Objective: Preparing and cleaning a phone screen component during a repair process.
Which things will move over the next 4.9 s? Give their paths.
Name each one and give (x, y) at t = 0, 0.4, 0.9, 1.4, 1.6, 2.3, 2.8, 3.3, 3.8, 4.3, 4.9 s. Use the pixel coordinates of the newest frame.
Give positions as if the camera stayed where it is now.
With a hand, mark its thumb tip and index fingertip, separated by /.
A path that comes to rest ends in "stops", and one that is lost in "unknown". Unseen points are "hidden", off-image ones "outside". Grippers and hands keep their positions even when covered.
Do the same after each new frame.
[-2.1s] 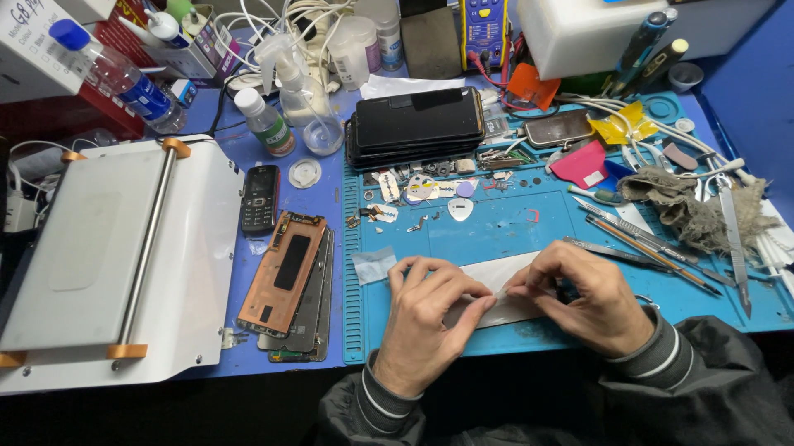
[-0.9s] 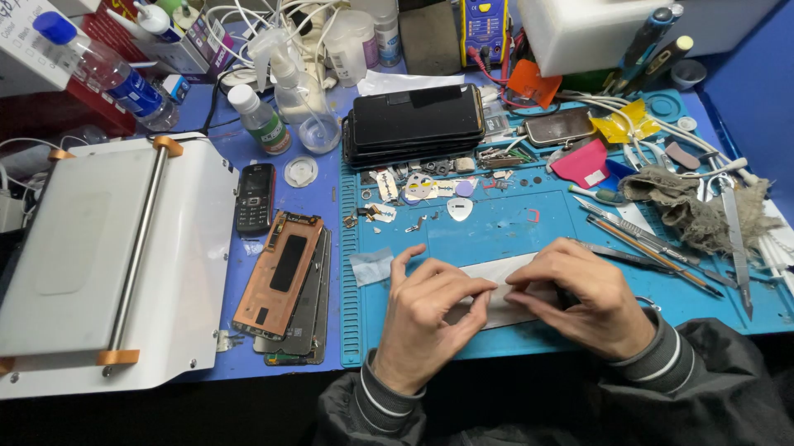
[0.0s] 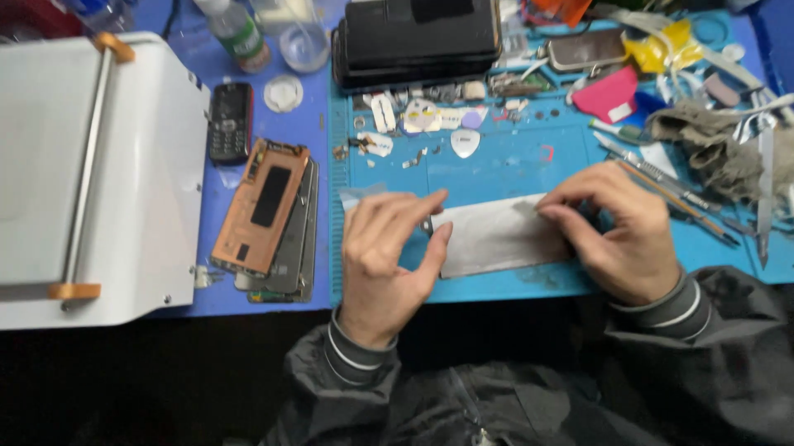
small white tape label: (536, 216) (492, 240) (478, 232) (481, 224) (488, 224) (488, 224) (488, 224) (488, 224) (488, 224) (488, 224) (478, 227)
orange ballpoint pen: (676, 202) (676, 202) (676, 202) (676, 202) (676, 202) (649, 191) (662, 192) (636, 241) (694, 252) (702, 207) (604, 143)
small metal scissors: (642, 245) (642, 245) (642, 245) (642, 245) (642, 245) (642, 245) (642, 245) (595, 241) (646, 236) stops
left hand: (446, 230)/(447, 201) (480, 286)/(450, 196) (495, 310)/(483, 228) (512, 327)/(491, 237) (516, 336)/(496, 233) (521, 317)/(502, 231) (524, 322)/(507, 235) (514, 310)/(497, 231) (513, 308)/(496, 230) (518, 303)/(497, 229) (473, 268)/(482, 220)
right hand: (549, 217)/(548, 210) (513, 233)/(514, 228) (508, 223)/(507, 220) (548, 190)/(546, 169) (668, 160)/(681, 149) (662, 198)/(663, 189) (674, 187)/(694, 187) (617, 262)/(602, 229) (681, 265)/(658, 227) (722, 211)/(676, 186) (510, 189)/(520, 170)

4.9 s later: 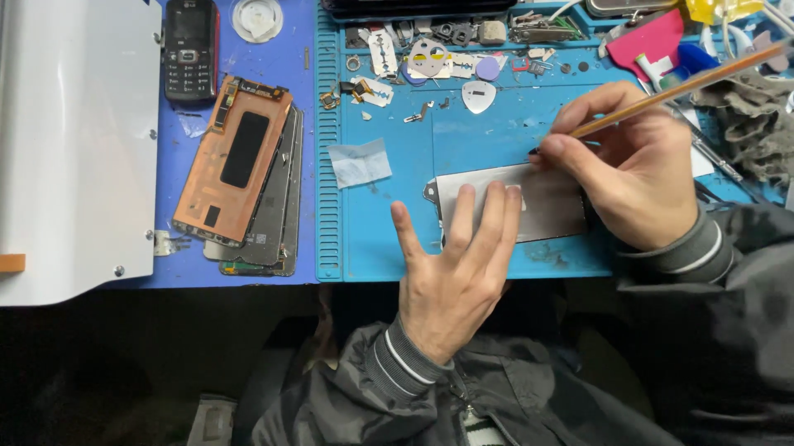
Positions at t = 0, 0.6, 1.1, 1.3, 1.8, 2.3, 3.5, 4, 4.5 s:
orange ballpoint pen: (664, 97) (611, 107) (616, 124) (641, 145) (613, 122) (616, 150) (618, 148) stops
left hand: (490, 238)/(511, 184) (502, 226)/(511, 210) (497, 224)/(506, 207) (496, 222)/(510, 206) (496, 224)/(509, 206) (500, 225)/(511, 205) (500, 226)/(510, 216) stops
right hand: (552, 148)/(569, 126) (523, 185)/(535, 144) (528, 180)/(545, 155) (570, 167)/(605, 149) (534, 184)/(552, 153) (525, 191)/(542, 176) (526, 190)/(551, 179) (526, 198)/(545, 187) (525, 196)/(547, 186)

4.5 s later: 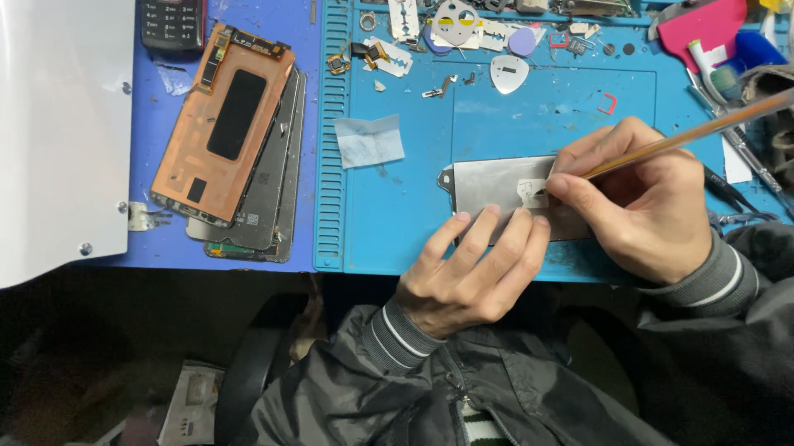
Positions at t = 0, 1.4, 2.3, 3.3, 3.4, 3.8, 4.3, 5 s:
phone screen panel with silver back and white taped face: (527, 199) (527, 199) (527, 199) (566, 213) (586, 220) (633, 212) (556, 243) (558, 258)
small white tape label: (532, 193) (532, 193) (532, 193) (560, 221) hidden hidden hidden hidden
orange ballpoint pen: (676, 141) (689, 135) (733, 92) (760, 138) stops
left hand: (525, 227)/(539, 217) (526, 226)/(541, 215) (560, 295)/(543, 223) (542, 259)/(536, 206) (541, 244)/(539, 211) (556, 285)/(571, 287) (554, 329)/(566, 328) (539, 315)/(554, 319)
right hand: (553, 191)/(580, 182) (560, 190)/(584, 181) outside (661, 224)/(677, 187) (695, 245)/(726, 229) (616, 300)/(606, 305) (556, 374)/(586, 331) (482, 39)/(499, 18)

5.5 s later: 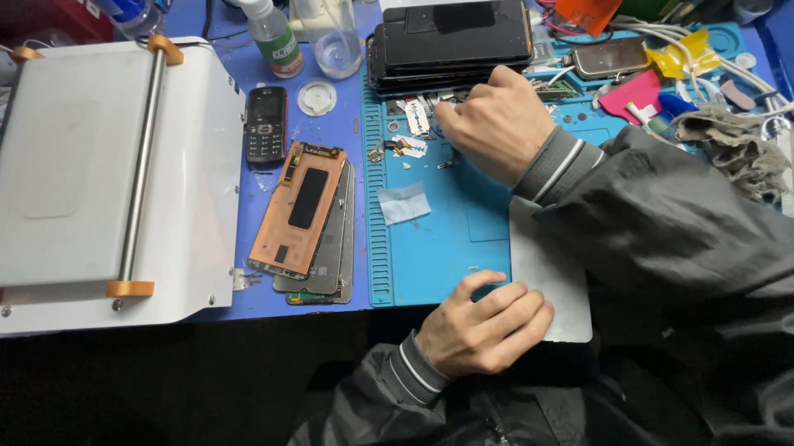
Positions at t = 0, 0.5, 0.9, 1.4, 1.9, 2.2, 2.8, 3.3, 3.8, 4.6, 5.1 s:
phone screen panel with silver back and white taped face: (550, 270) (544, 266) (539, 261) (525, 252) (521, 249) (515, 247) (511, 247) (512, 251) (512, 252) (517, 252) (519, 250)
metal pry pick with holes: (439, 120) (483, 157) (521, 188) (575, 233) (571, 245) (533, 243) (530, 247) (544, 242) (532, 243) (527, 243) (519, 241)
left hand: (538, 311)/(550, 306) (536, 306)/(545, 303) (546, 302)/(564, 293) (542, 297)/(558, 288) (536, 294)/(549, 289) (530, 300)/(539, 290) (530, 298)/(537, 291) (530, 299)/(538, 293) stops

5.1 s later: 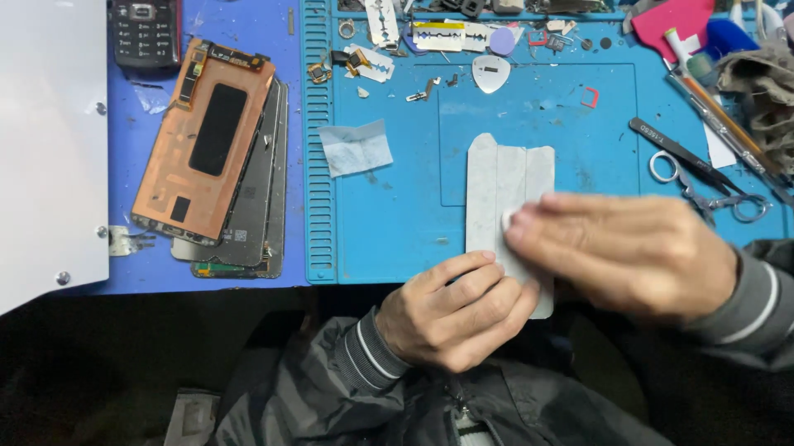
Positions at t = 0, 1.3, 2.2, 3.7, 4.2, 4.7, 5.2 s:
metal pry pick with holes: (514, 223) (507, 257) (503, 187) (481, 218) (467, 221) (469, 207) (474, 184)
right hand: (547, 241)/(523, 217) (546, 270)/(518, 243) (531, 237)/(505, 211) (519, 240)/(488, 216) (496, 240)/(469, 220) (508, 227)/(473, 201) (519, 213)/(475, 187)

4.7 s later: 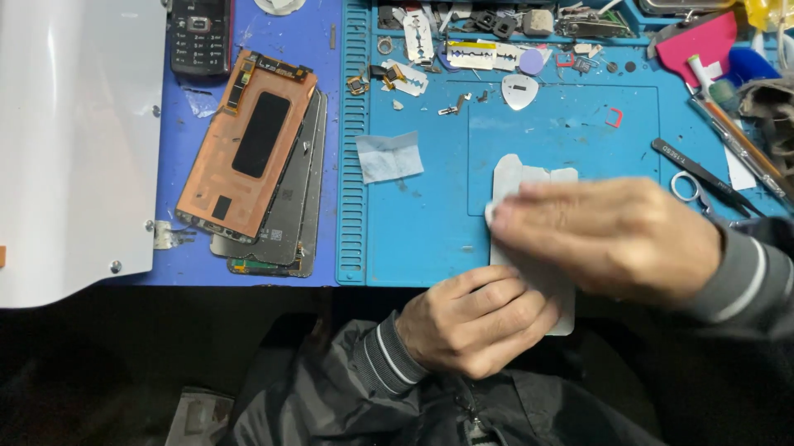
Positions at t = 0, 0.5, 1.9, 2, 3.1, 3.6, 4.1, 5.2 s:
metal pry pick with holes: (495, 216) (501, 194) (493, 270) (508, 215) (528, 208) (498, 293) (524, 261) (528, 310)
left hand: (536, 306)/(556, 300) (540, 306)/(558, 302) (525, 313)/(542, 318) (521, 313)/(541, 319) (496, 264)/(506, 226) (524, 288)/(498, 211) (502, 286)/(497, 241) (500, 285)/(494, 246)
right hand: (532, 236)/(500, 209) (544, 223)/(503, 196) (531, 282)/(507, 257) (546, 245)/(515, 222) (559, 263)/(534, 242) (527, 337)/(508, 309) (562, 291)/(540, 262) (564, 330)/(545, 304)

